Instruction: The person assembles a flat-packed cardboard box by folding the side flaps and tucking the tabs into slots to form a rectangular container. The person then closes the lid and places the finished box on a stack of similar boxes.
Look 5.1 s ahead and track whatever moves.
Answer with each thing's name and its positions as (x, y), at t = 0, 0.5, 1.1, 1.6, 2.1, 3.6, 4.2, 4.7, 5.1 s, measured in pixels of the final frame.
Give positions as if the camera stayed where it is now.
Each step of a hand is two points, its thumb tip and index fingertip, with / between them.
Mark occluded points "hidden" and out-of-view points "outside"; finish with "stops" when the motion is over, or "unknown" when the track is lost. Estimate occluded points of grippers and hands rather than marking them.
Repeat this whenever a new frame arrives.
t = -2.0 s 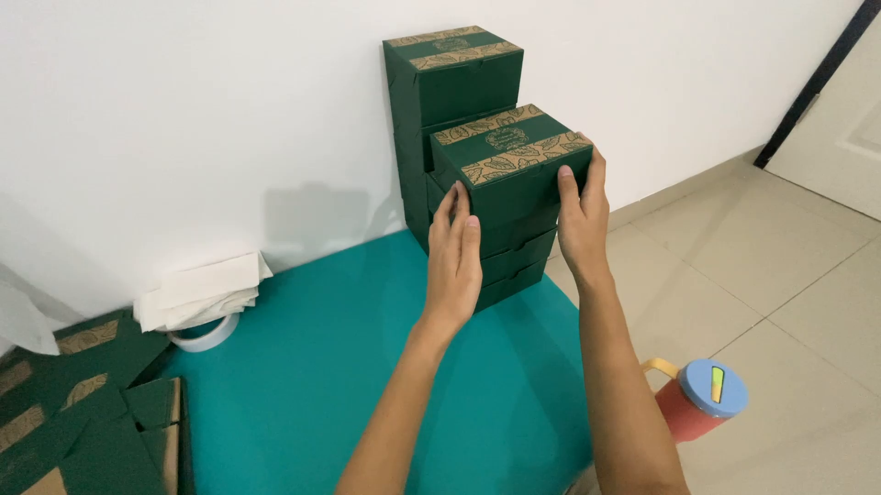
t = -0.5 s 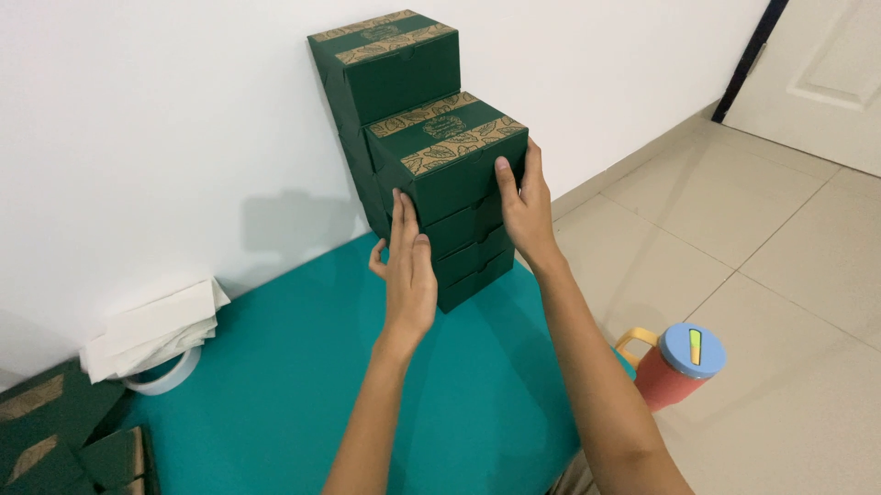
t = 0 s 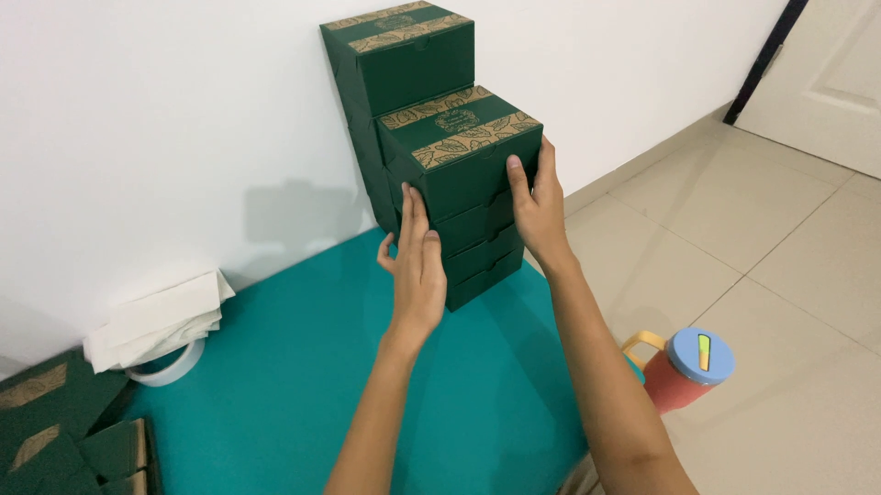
assembled green box with gold trim: (461, 151) (460, 177) stops
flat green and brown cardboard box blank: (44, 461) (44, 461) (44, 461) outside outside outside outside (342, 461) (352, 459)
left hand: (431, 231)/(415, 187) (393, 244)/(386, 202) outside/(142, 477) outside outside unknown
right hand: (516, 154)/(530, 126) (539, 160)/(554, 126) (376, 375)/(371, 377) (328, 465)/(320, 463) (318, 474)/(313, 474) (318, 478)/(312, 472) (341, 394)/(335, 348) (355, 457)/(335, 425) (362, 437)/(329, 417)

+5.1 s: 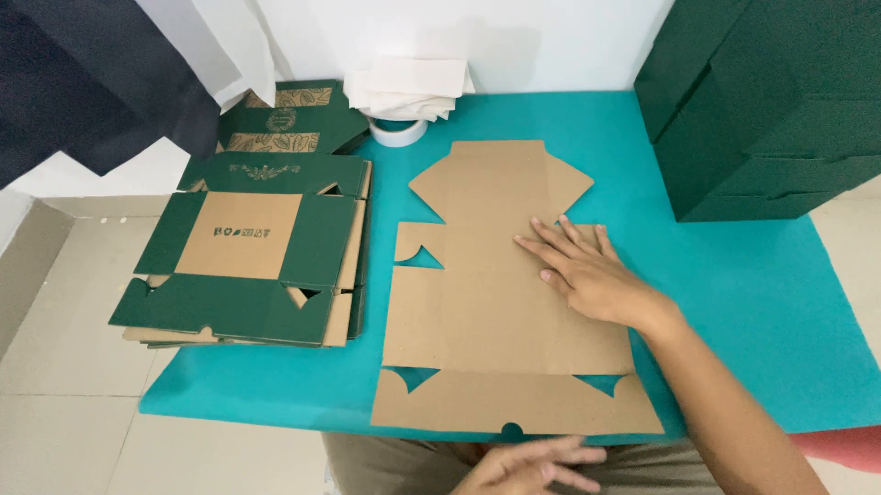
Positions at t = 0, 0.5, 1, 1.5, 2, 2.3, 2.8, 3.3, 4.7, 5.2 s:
flat green and brown cardboard box blank: (502, 286) (501, 281) (509, 275) (508, 263) (502, 270) (500, 268) (500, 265) (498, 263) (497, 270) (506, 332)
left hand: (555, 439)/(587, 440) (505, 445)/(486, 350) (468, 393)/(492, 359) (478, 344)/(462, 340) (466, 353)/(475, 330) (473, 353)/(493, 317) (510, 434)/(505, 354) (517, 418)/(506, 352) (511, 426)/(477, 321) (471, 444)/(484, 399)
right hand: (542, 271)/(517, 238) (492, 460)/(486, 338) (559, 406)/(521, 359) (558, 336)/(559, 346) (549, 345)/(541, 322) (547, 346)/(537, 317) (522, 414)/(515, 356) (524, 407)/(513, 355) (515, 417)/(524, 333) (579, 446)/(541, 401)

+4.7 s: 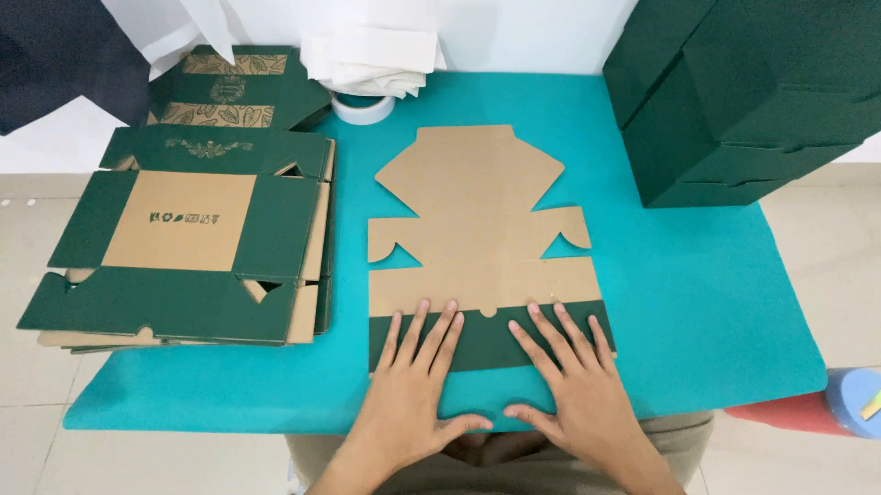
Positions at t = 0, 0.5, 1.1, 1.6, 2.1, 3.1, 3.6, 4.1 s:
flat green and brown cardboard box blank: (480, 258) (488, 323) (491, 266) (484, 262) (486, 275) (487, 279) stops
left hand: (497, 419)/(462, 313) (456, 438)/(468, 392) (417, 270)/(428, 262) (431, 280)/(441, 244) (446, 291)/(445, 260) (485, 332)/(477, 262) (485, 344)/(480, 280) (478, 389)/(473, 328)
right hand: (500, 408)/(508, 324) (562, 433)/(525, 391) (553, 258)/(547, 255) (524, 257)/(510, 232) (532, 275)/(519, 247) (494, 312)/(494, 258) (496, 334)/(487, 281) (495, 395)/(483, 332)

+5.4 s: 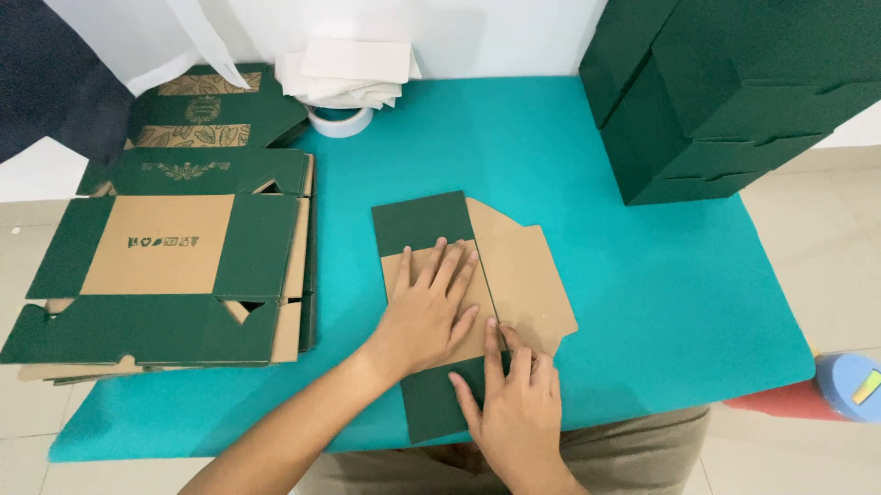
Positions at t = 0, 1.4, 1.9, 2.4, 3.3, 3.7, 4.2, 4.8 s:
flat green and brown cardboard box blank: (471, 309) (469, 311) (469, 312) (470, 311) (464, 307) (466, 308) (469, 307) (440, 294)
left hand: (480, 308)/(474, 253) (485, 327)/(479, 257) (484, 328)/(480, 257) (484, 328)/(477, 257) (488, 321)/(478, 253) (489, 321)/(479, 252) (490, 330)/(514, 297) (443, 295)/(441, 304)
right hand: (453, 374)/(492, 323) (506, 345)/(515, 268) (515, 314)/(512, 250) (520, 330)/(518, 266) (522, 371)/(526, 298) (534, 384)/(533, 313) (552, 358)/(545, 329) (553, 292)/(562, 267)

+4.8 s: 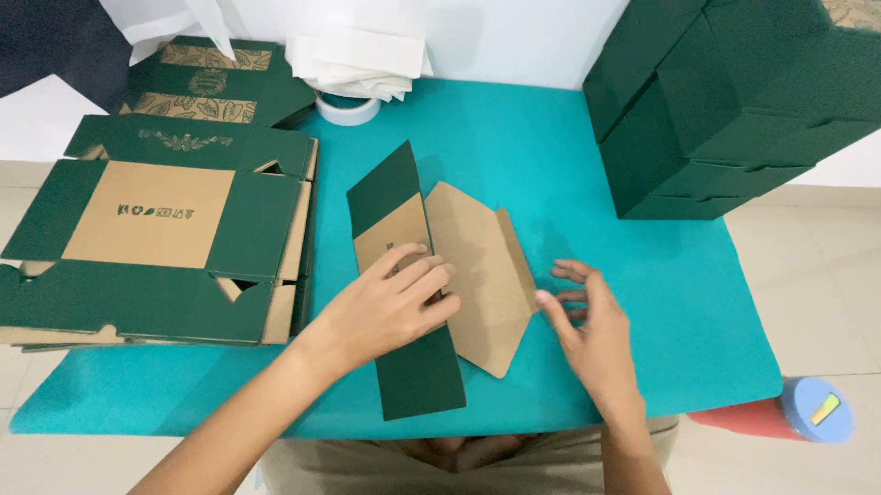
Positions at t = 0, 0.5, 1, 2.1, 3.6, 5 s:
flat green and brown cardboard box blank: (440, 286) (450, 292) (462, 286) (461, 277) (461, 282) (451, 285)
left hand: (443, 287)/(441, 296) (330, 313)/(354, 309) (355, 323)/(369, 310) (492, 340)/(504, 314) (474, 313)/(500, 292) (412, 433)/(390, 318)
right hand: (547, 294)/(558, 271) (600, 304)/(592, 285) (606, 300)/(598, 286) (576, 316)/(594, 289) (523, 370)/(535, 321) (526, 373)/(512, 334)

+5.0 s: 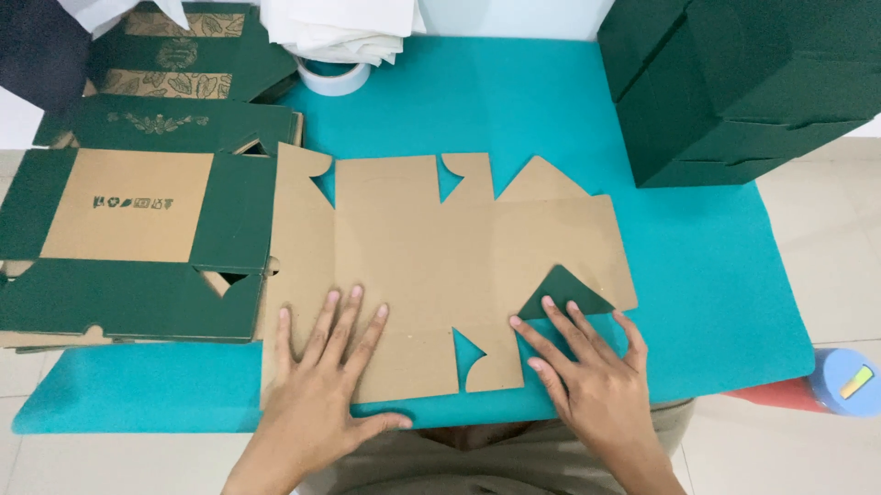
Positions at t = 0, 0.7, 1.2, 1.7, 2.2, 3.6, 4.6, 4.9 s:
flat green and brown cardboard box blank: (447, 268) (470, 264) (465, 262) stops
left hand: (413, 423)/(382, 308) (439, 395)/(415, 301) (436, 394)/(410, 299) (430, 394)/(403, 299) (429, 395)/(400, 302) (388, 306)/(358, 273) (468, 379)/(434, 310) (455, 379)/(416, 312)
right hand: (530, 360)/(515, 319) (563, 376)/(550, 349) (527, 359)/(531, 312) (517, 359)/(517, 313) (495, 362)/(494, 316) (481, 364)/(475, 321) stops

